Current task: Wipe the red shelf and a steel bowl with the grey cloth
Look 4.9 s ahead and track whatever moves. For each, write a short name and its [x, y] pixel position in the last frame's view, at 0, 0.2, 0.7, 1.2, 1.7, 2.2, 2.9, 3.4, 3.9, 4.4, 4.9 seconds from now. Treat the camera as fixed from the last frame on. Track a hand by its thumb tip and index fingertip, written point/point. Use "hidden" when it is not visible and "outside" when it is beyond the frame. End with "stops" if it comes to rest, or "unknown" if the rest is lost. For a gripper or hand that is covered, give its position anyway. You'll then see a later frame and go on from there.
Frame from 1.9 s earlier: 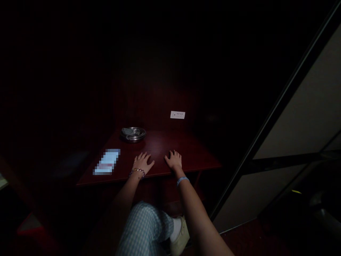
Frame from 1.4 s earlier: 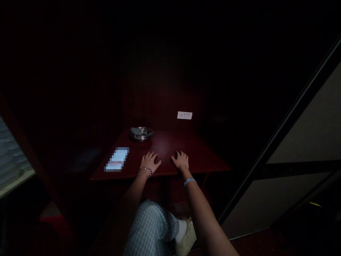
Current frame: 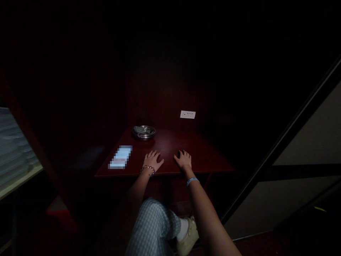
grey cloth: [140, 129] [140, 129] [140, 129] [140, 129] [140, 129] [140, 129] [140, 129] [140, 129] [136, 131] [164, 150] [164, 153]
left hand: [163, 159]/[160, 153] [163, 159]/[160, 153] [161, 157]/[156, 145] [160, 156]/[157, 147] [161, 158]/[158, 152] [161, 157]/[157, 152] [152, 143]/[152, 138] [142, 136]/[146, 131] [144, 134]/[145, 132] [168, 158]/[170, 155] [170, 160]/[170, 159]
right hand: [175, 155]/[180, 150] [175, 155]/[180, 150] [173, 153]/[173, 145] [170, 155]/[171, 148] [170, 156]/[171, 150] [170, 156]/[171, 150] [170, 155]/[170, 151] [170, 156]/[170, 151] [170, 156]/[170, 151] [174, 154]/[172, 152] [175, 153]/[172, 153]

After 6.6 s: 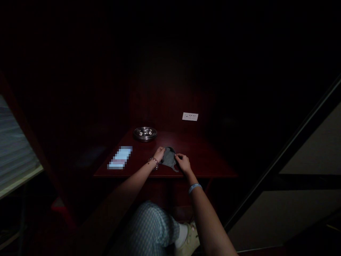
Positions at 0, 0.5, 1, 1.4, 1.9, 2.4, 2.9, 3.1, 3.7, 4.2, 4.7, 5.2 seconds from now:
grey cloth: [169, 158] [173, 157] [172, 156] [171, 150] [169, 156] [170, 158] [167, 158] [167, 158] [167, 158] [167, 159] [166, 161] [165, 162]
left hand: [165, 148]/[165, 151] [174, 162]/[173, 158] [167, 149]/[169, 150] [163, 137]/[164, 134] [154, 146]/[155, 145] [166, 156]/[165, 150] [164, 158]/[160, 152] [163, 158]/[159, 152] [165, 159]/[159, 153] [168, 158]/[165, 152] [166, 161]/[157, 151] [164, 161]/[157, 153]
right hand: [175, 154]/[173, 156] [178, 153]/[176, 156] [172, 157]/[174, 155] [179, 151]/[179, 151] [187, 150]/[189, 148] [187, 151]/[188, 147] [174, 156]/[173, 150] [172, 157]/[174, 151] [173, 158]/[175, 151] [171, 154]/[174, 149] [172, 157]/[175, 151] [172, 159]/[176, 153]

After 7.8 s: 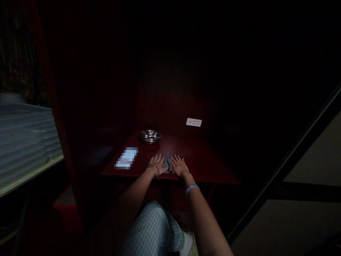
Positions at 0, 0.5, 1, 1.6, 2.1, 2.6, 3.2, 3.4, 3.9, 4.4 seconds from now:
right hand: [173, 161]/[173, 156] [177, 161]/[177, 156] [179, 161]/[180, 156] [175, 162]/[177, 153] [172, 167]/[175, 161] [184, 165]/[188, 160] stops

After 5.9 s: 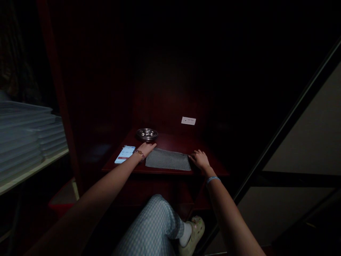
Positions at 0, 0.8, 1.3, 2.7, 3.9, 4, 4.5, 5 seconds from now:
grey cloth: [168, 160] [169, 149] [170, 141] [172, 134] [166, 159] stops
left hand: [152, 149]/[155, 148] [152, 135]/[155, 138] [154, 123]/[153, 125] [158, 119]/[158, 120] [151, 147]/[150, 148] [152, 147]/[152, 145] [150, 154]/[150, 155] [152, 157]/[150, 156]
right hand: [189, 156]/[190, 157] [192, 146]/[193, 147] [197, 133]/[197, 134] [198, 131]/[197, 131] [185, 152]/[186, 153] [184, 151]/[186, 146] [181, 156]/[181, 154] [182, 157]/[183, 155]

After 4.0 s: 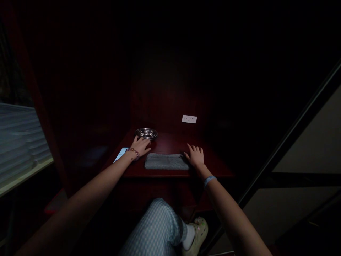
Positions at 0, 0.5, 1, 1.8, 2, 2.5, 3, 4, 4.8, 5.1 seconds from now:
left hand: [151, 148]/[151, 146] [150, 156]/[149, 157] [151, 159]/[150, 158] [150, 153]/[150, 154] [149, 153]/[150, 153] [150, 153]/[149, 153] [165, 158]/[163, 152] [164, 165]/[158, 155] stops
right hand: [185, 152]/[187, 146] [183, 157]/[182, 155] [184, 158]/[185, 155] [184, 153]/[183, 150] [184, 153]/[183, 149] [184, 153]/[184, 152] [181, 151]/[183, 146] [173, 160]/[177, 154] [163, 159]/[163, 154] [166, 160]/[168, 154]

